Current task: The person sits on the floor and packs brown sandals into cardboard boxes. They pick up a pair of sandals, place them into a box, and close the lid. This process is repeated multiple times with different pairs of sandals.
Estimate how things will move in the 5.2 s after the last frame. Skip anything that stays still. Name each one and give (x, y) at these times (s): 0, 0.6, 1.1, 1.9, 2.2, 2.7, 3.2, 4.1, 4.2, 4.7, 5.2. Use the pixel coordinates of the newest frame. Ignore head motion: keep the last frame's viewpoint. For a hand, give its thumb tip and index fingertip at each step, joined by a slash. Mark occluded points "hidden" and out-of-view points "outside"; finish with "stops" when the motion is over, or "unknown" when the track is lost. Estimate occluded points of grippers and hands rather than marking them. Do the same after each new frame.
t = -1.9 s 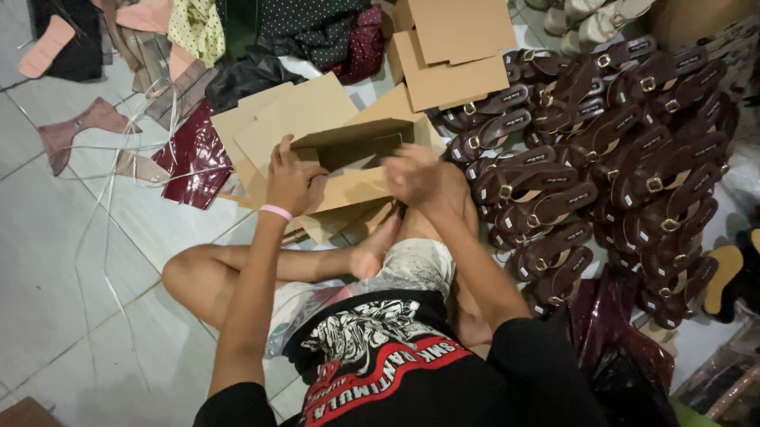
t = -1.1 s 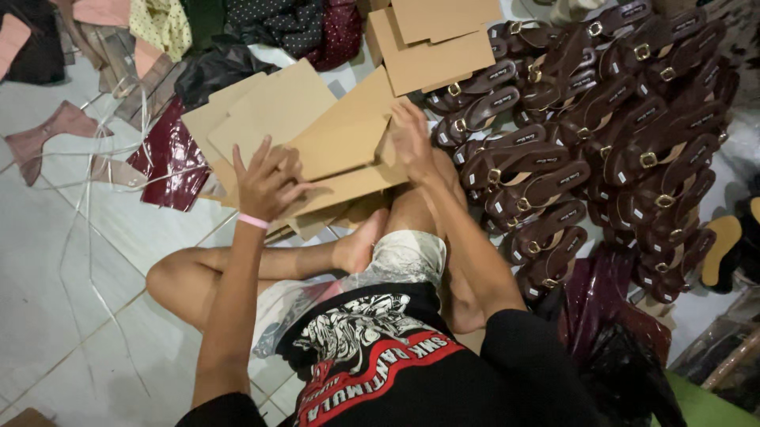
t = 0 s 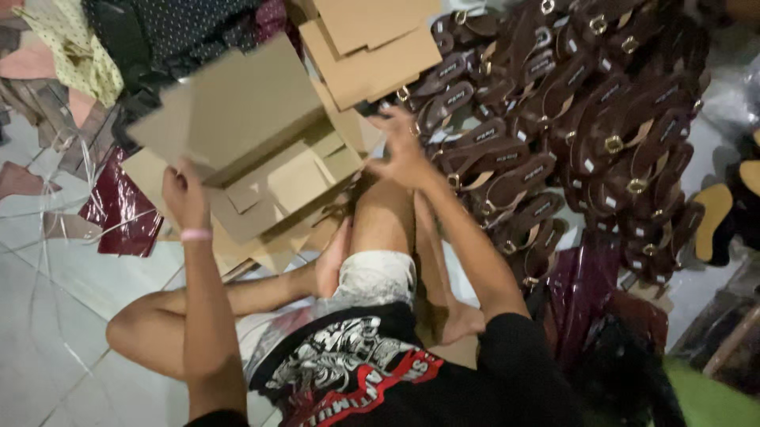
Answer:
brown cardboard shoe box: (261, 160) (272, 180) stops
brown wedge sandal with buckle: (528, 50) (529, 69) (557, 72) (269, 169) (262, 162) (334, 257) (360, 272) (355, 233) (361, 229) stops
brown wedge sandal with buckle: (540, 77) (565, 81) (578, 94) (378, 208) (395, 218) (372, 306) (388, 304) (381, 283) (381, 281) (390, 266) (390, 265)
left hand: (183, 152)/(189, 172) (227, 248)/(225, 245) (221, 252)/(220, 248) (293, 218)/(245, 176) (270, 198)/(241, 147) (321, 287)/(320, 260) (350, 292)/(345, 253) (369, 268)/(351, 234) (354, 259)/(347, 234) (378, 312)/(351, 243) (377, 308)/(362, 243)
right hand: (369, 164)/(371, 123) (500, 110)/(536, 74) (524, 73)/(543, 70) (378, 232)/(375, 172) (421, 271)/(390, 215) (381, 273)/(363, 256) (437, 308)/(424, 277) (425, 281)/(396, 245) (422, 274)/(402, 249) (431, 254)/(407, 227) (439, 250)/(371, 216)

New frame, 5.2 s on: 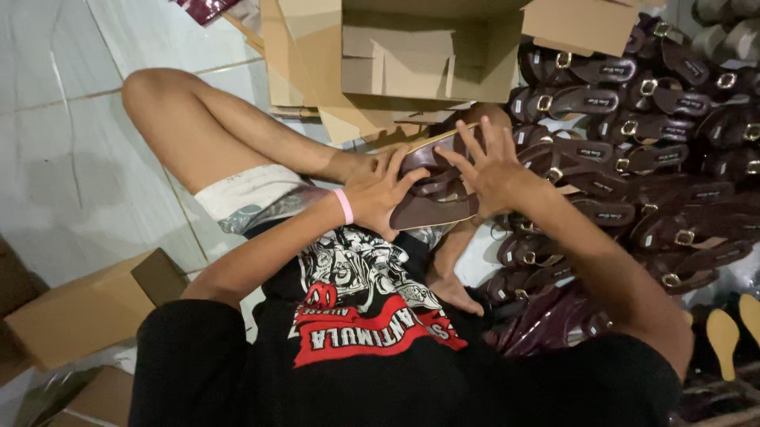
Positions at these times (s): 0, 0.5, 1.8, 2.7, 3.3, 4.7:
brown cardboard shoe box: (427, 52) (427, 52) (427, 52) (443, 50) (439, 49) (403, 13)
brown wedge sandal with buckle: (437, 154) (445, 160) (453, 4) (440, 40) (420, 22) (420, 22)
brown wedge sandal with buckle: (433, 206) (438, 207) (434, 60) (423, 87) (392, 52) (392, 52)
left hand: (393, 236)/(425, 171) (402, 236)/(426, 170) (375, 82)/outside (365, 103)/(390, 28) (374, 87)/(380, 57) (349, 72)/outside
right hand: (481, 223)/(444, 152) (471, 226)/(468, 151) (465, 87)/outside (459, 109)/(477, 33) (476, 93)/(486, 63) (439, 76)/(477, 27)

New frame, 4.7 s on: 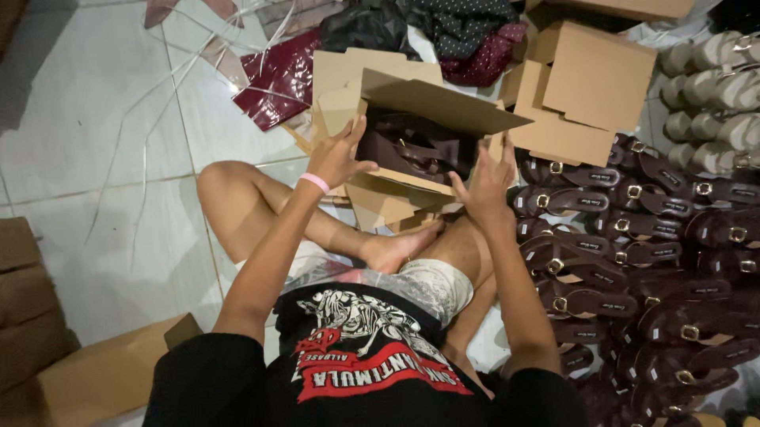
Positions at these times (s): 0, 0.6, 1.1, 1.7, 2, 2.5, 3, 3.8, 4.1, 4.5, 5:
brown cardboard shoe box: (424, 136) (421, 135) (423, 143) (421, 141) (418, 142) (421, 140) (419, 143) (231, 156) (98, 257) (87, 315) (103, 336)
left hand: (375, 169)/(363, 111) (378, 161)/(358, 115) (374, 162)/(380, 139) (386, 181)/(396, 172) (380, 183)/(395, 172) (360, 170)/(371, 154) (361, 177)/(368, 160) (285, 166)/(251, 173) (78, 264)/(90, 267) (141, 255)/(111, 243) (211, 239)/(188, 225)
right hand: (451, 175)/(482, 141) (413, 97)/(415, 56) (455, 191)/(422, 166) (438, 200)/(423, 175) (451, 202)/(436, 183) (455, 197)/(435, 182) (446, 199)/(437, 181) (316, 205)/(292, 151) (271, 233)/(246, 205) (342, 216)/(329, 201) (354, 229)/(344, 213)

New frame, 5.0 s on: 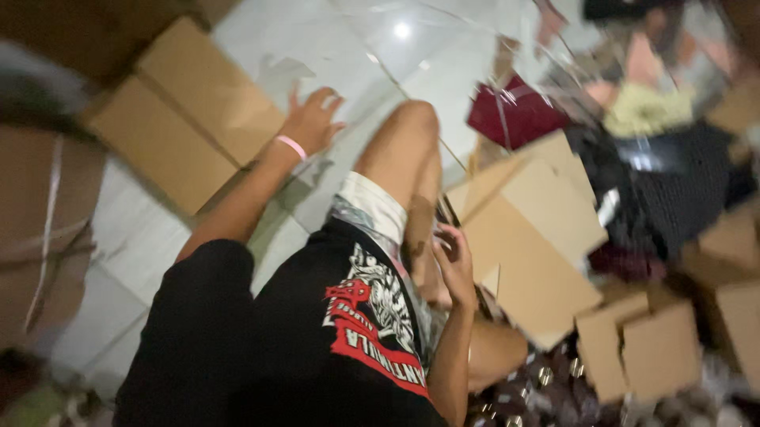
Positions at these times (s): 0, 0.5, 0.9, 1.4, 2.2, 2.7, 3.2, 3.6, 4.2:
brown cardboard shoe box: (522, 273) (522, 273) (534, 262) (597, 282) (551, 265) (558, 279) (539, 271) (572, 255) (563, 273)
left hand: (343, 129)/(344, 102) (461, 266)/(472, 279) (448, 268)/(459, 291) (484, 252)/(537, 206) (494, 210)/(497, 213) (508, 225)/(544, 194) (498, 222)/(512, 206) (540, 156)/(539, 156) (453, 131)/(452, 131)
right hand: (434, 245)/(440, 228) (446, 295)/(458, 289) (438, 290)/(445, 283) (506, 311)/(518, 315) (524, 290)/(546, 288) (519, 280)/(524, 276) (522, 274)/(561, 285) (511, 296)/(541, 299) outside

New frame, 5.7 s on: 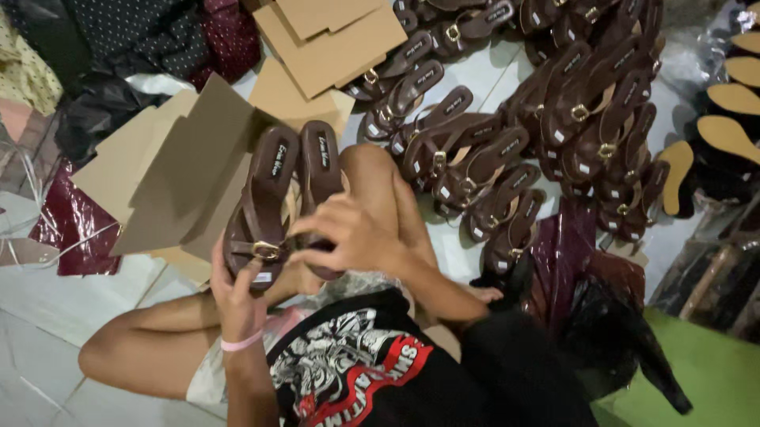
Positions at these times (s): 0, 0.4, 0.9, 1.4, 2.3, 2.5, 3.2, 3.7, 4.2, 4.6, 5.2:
brown cardboard shoe box: (214, 178) (214, 178) (214, 178) (214, 178) (214, 178) (214, 178) (214, 178) (214, 178) (214, 178) (214, 178) (248, 169)
brown wedge sandal with buckle: (264, 204) (274, 214) (338, 291) (308, 222) (295, 203) (291, 197) (345, 249) (349, 244) (338, 255) (280, 242) (228, 196)
brown wedge sandal with buckle: (321, 190) (327, 333) (261, 423) (311, 301) (351, 265) (282, 276) (357, 306) (361, 291) (360, 291) (312, 270) (274, 199)
left hand: (259, 260)/(235, 224) (248, 274)/(227, 225) (315, 344)/(307, 296) (291, 274)/(266, 230) (326, 250)/(316, 223) (276, 235)/(266, 193) (353, 303)/(321, 239) (374, 319)/(348, 252) (375, 309)/(349, 253) (339, 284)/(314, 233) (286, 215)/(254, 140)
right hand: (297, 261)/(296, 232) (452, 202)/(406, 227) (419, 287)/(358, 294) (403, 242)/(387, 218) (414, 212)/(388, 186) (382, 208)/(354, 187) (431, 248)/(406, 232) (420, 257)/(413, 216) (414, 258)/(364, 205) (385, 215)/(338, 175) (327, 152)/(265, 100)

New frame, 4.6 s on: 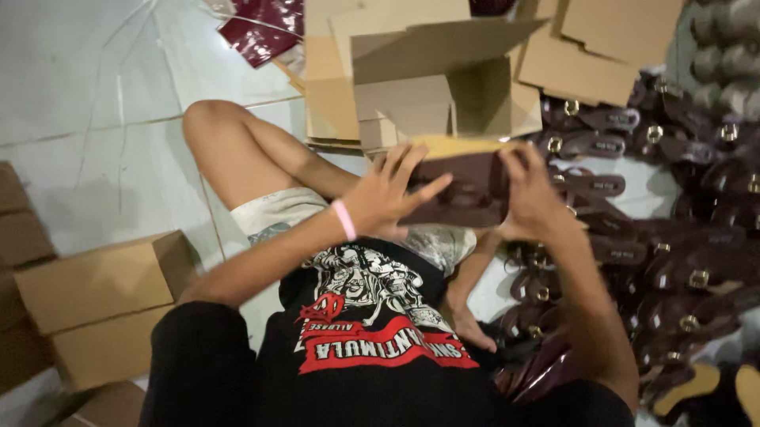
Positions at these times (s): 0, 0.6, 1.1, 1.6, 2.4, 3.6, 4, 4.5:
brown cardboard shoe box: (433, 95) (431, 93) (431, 93) (432, 93) (425, 119) (426, 74) (423, 75) (425, 67)
brown wedge sandal with buckle: (457, 164) (427, 105) (417, 102) (425, 101) (413, 77) stops
brown wedge sandal with buckle: (457, 205) (449, 125) (440, 129) (433, 136) (412, 99) stops
left hand: (407, 232)/(446, 179) (407, 146)/(455, 72) (419, 157)/(437, 76) (409, 162)/(418, 77) (391, 154)/(379, 116) (356, 113)/(358, 66) (365, 133)/(355, 60) (377, 119)/(355, 57)
right hand: (486, 215)/(505, 155) (485, 131)/(491, 51) (467, 123)/(495, 64) (458, 110)/(474, 70) (491, 115)/(505, 87) (471, 134)/(488, 72) (455, 133)/(493, 82) (454, 120)/(480, 85)

